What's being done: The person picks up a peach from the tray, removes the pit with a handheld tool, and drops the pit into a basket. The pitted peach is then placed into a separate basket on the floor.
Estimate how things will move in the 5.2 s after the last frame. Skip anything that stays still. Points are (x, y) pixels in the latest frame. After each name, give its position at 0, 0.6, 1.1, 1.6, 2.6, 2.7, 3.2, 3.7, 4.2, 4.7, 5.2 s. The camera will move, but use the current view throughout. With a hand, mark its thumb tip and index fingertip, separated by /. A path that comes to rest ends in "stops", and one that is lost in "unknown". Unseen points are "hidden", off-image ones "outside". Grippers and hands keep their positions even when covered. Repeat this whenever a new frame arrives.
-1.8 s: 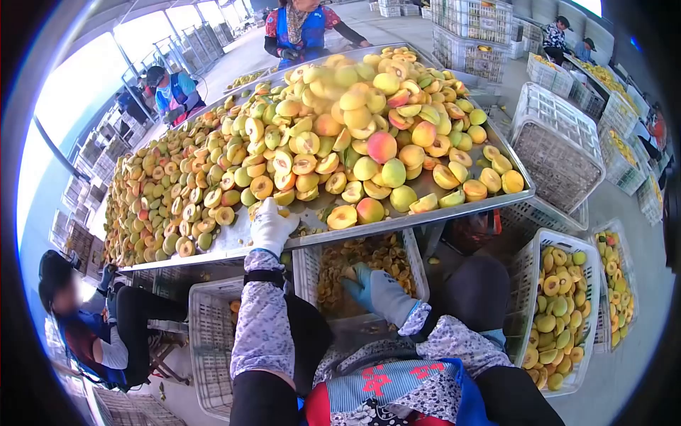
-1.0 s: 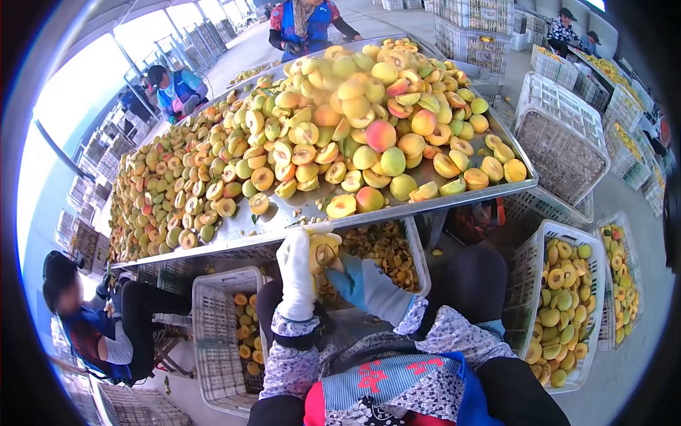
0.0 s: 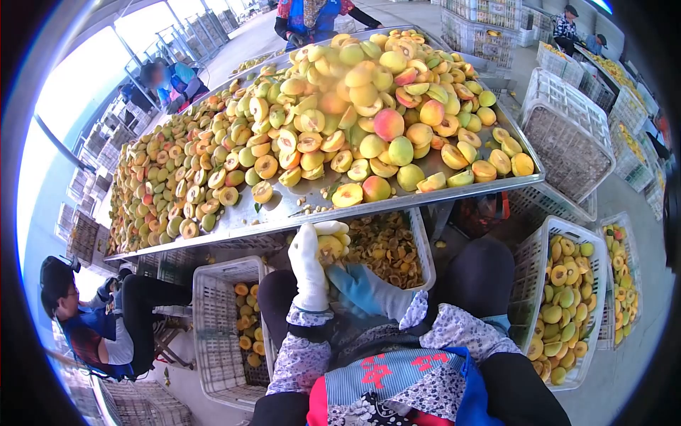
pitting tool with metal loop: hidden hidden hidden hidden (359, 252) (361, 252) (366, 232) (359, 232) (349, 234) (338, 240) (336, 254)
yellow peach half: (330, 248) (338, 261) (331, 262) (330, 261) hidden hidden hidden hidden hidden hidden hidden
wide yellow peach half: (347, 195) (347, 195) (347, 195) (347, 195) (347, 195) (347, 195) (328, 189) (236, 286) hidden hidden hidden
yellow-green peach half: (262, 192) (262, 192) (262, 192) (262, 192) (262, 192) (262, 192) (262, 192) (262, 192) (264, 184) (320, 233) (324, 246)
left hand: (306, 223)/(336, 228) (334, 230)/(352, 251) (308, 230)/(332, 244) (309, 229)/(332, 247) (279, 208)/(269, 203) (330, 186)/(315, 180) (339, 186)/(332, 170) (225, 260)/(224, 258) (276, 188)/(264, 178) (293, 214)/(319, 207) (299, 222)/(328, 222)
right hand: (327, 275)/(332, 294) (328, 279)/(342, 296) (326, 281)/(335, 299) (332, 272)/(336, 303) (354, 259)/(366, 258) (358, 260)/(370, 259) (360, 245)/(369, 243) (352, 245)/(358, 243) (344, 247)/(351, 245) (334, 255)/(345, 249) (331, 268)/(338, 259)

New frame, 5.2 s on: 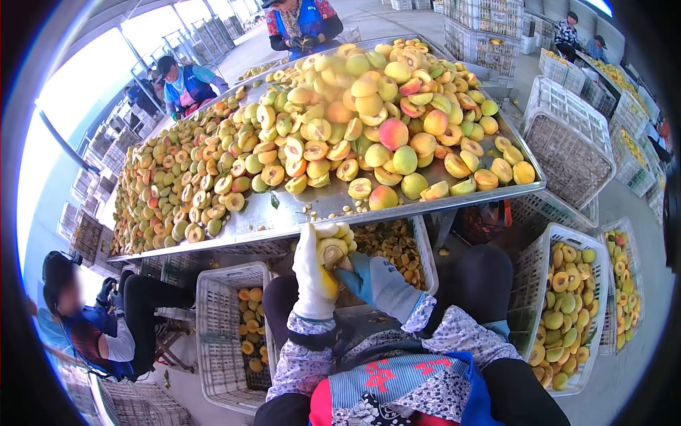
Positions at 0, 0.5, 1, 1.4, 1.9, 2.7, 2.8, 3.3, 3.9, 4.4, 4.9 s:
pitting tool with metal loop: (342, 260) (343, 271) (343, 275) (343, 279) (342, 284) (379, 250) (379, 243) hidden hidden (348, 258) (347, 270)
yellow-green peach half: (331, 251) (335, 262) (337, 265) (337, 266) (310, 256) hidden hidden hidden hidden hidden hidden
greenish peach half: (360, 189) (360, 189) (360, 189) (360, 189) (360, 189) (362, 184) (358, 183) (350, 233) (348, 243) (337, 251) (336, 261)
left hand: (306, 228)/(334, 229) (312, 229)/(339, 241) (313, 234)/(340, 249) (315, 234)/(339, 252) (286, 230)/(302, 236) (368, 187)/(354, 170) (363, 187)/(356, 170) (333, 216)/(343, 207) (328, 230)/(336, 211) (304, 230)/(342, 225) (308, 228)/(343, 234)
right hand: (336, 273)/(343, 265) (339, 283)/(349, 277) (333, 283)/(340, 309) (342, 277)/(343, 309) (340, 300)/(347, 304) (374, 258)/(384, 258) (372, 254)/(380, 254) (358, 241)/(354, 266) (363, 237)/(352, 260) (343, 268)/(352, 264) (340, 281)/(348, 280)

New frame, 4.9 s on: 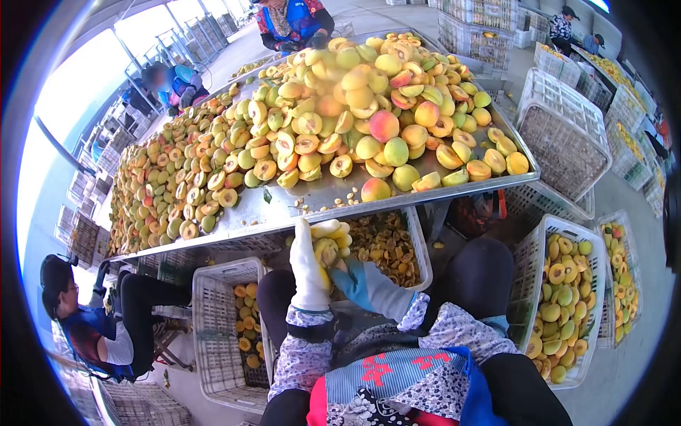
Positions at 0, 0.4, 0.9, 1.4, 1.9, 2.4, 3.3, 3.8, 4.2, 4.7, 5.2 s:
pitting tool with metal loop: (338, 263) (339, 265) hidden hidden hidden hidden (367, 244) (371, 238) (334, 245) (335, 252) (333, 260)
red-blushed peach half: (376, 191) (376, 191) (376, 191) (376, 191) (376, 191) (376, 191) (376, 191) (318, 186) (314, 231) (320, 241) (322, 245)
left hand: (298, 221)/(334, 226) (305, 219)/(338, 223) (325, 222)/(349, 234) (332, 229)/(355, 242) (317, 229)/(347, 237) (310, 226)/(343, 236) (363, 189)/(357, 177) (321, 169)/(313, 162) (287, 215)/(317, 205) (294, 224)/(323, 215) (298, 228)/(323, 219)
right hand: (332, 274)/(341, 273) (330, 269)/(334, 286) (330, 270)/(335, 300) (332, 274)/(340, 301) (332, 279)/(339, 305) (334, 273)/(337, 304) (363, 252)/(365, 260) (364, 247)/(369, 250) (331, 256)/(340, 253) (327, 259)/(328, 269) (324, 269)/(329, 281)

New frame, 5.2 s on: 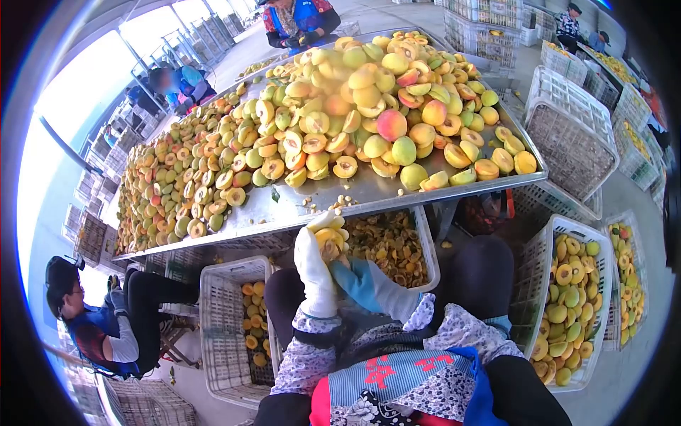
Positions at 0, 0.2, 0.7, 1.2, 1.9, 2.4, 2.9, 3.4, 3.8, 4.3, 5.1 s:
pitting tool with metal loop: (340, 259) (339, 262) hidden hidden (367, 259) (356, 243) (343, 222) (340, 232) (334, 238) (337, 251) (342, 253)
red-blushed peach half: (330, 244) (332, 245) (332, 253) (341, 254) (287, 243) hidden hidden hidden hidden hidden hidden
yellow-green peach half: (296, 177) (296, 177) (296, 177) (296, 177) (296, 177) (296, 177) (300, 190) (319, 221) (322, 227) (326, 236) (331, 237)
left hand: (305, 227)/(331, 218) (309, 229)/(336, 222) (314, 225)/(341, 238) (321, 224)/(350, 239) (260, 223)/(285, 220) (284, 169)/(273, 167) (305, 186)/(301, 181) (291, 210)/(316, 197) (296, 216)/(321, 203) (305, 220)/(326, 215) (312, 222)/(332, 216)
right hand: (331, 268)/(336, 280) (330, 270)/(336, 279) (326, 274)/(335, 301) (339, 266)/(345, 299) (362, 273)/(375, 275) (353, 254)/(362, 250) (340, 236)/(346, 232) (338, 243)/(346, 236) (328, 248)/(336, 241) (328, 259)/(335, 257) (332, 259)/(342, 264)

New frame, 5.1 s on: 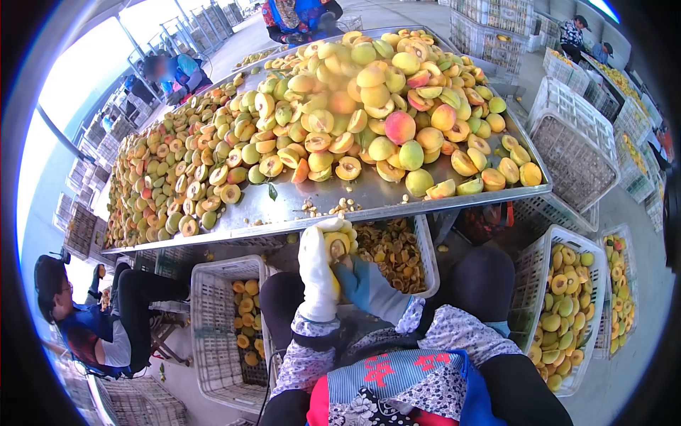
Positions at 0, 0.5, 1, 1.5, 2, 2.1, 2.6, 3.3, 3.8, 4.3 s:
yellow-green peach half: (336, 246) (321, 244) (330, 252) (340, 255) (339, 256) (338, 256) (343, 260) (335, 265) stops
left hand: (316, 230)/(338, 223) (292, 222)/(327, 217) (302, 223)/(338, 230) (311, 230)/(346, 231) (319, 226)/(343, 226) (316, 227)/(341, 225) (328, 230)/(350, 231) (319, 238)/(337, 228) (327, 235)/(353, 231) (317, 233)/(343, 222)
right hand: (335, 267)/(343, 272) (335, 263)/(339, 259) (338, 274)/(344, 266) (336, 278)/(334, 282) (336, 280)/(340, 273) (334, 280)/(338, 276) (337, 288)/(340, 279) (335, 279)/(343, 310) (343, 279)/(351, 311) (340, 292)/(346, 288)

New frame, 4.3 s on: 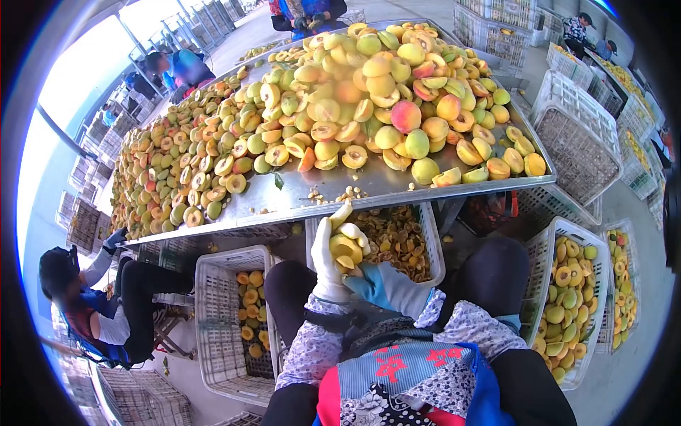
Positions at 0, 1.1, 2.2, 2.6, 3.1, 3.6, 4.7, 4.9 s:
pitting tool with metal loop: hidden (357, 235) (351, 233) (348, 245) (348, 255) hidden (357, 245) (370, 253)
orange-yellow peach half: (277, 155) (276, 149) (331, 221) (338, 232) (342, 241) (347, 250) (326, 228) (329, 224)
left hand: (324, 219)/(350, 208) (286, 156)/(278, 146) (299, 199)/(332, 191) (306, 209)/(340, 206) (311, 217)/(337, 208) (330, 216)/(358, 224) (299, 201)/(319, 191) (304, 196)/(314, 185)
right hand: (347, 279)/(353, 276) (351, 245)/(359, 242) (346, 244)/(354, 237) (344, 255)/(352, 250) (341, 264)/(346, 263) (349, 265)/(355, 294) (354, 254)/(361, 253) (370, 264)/(380, 261)

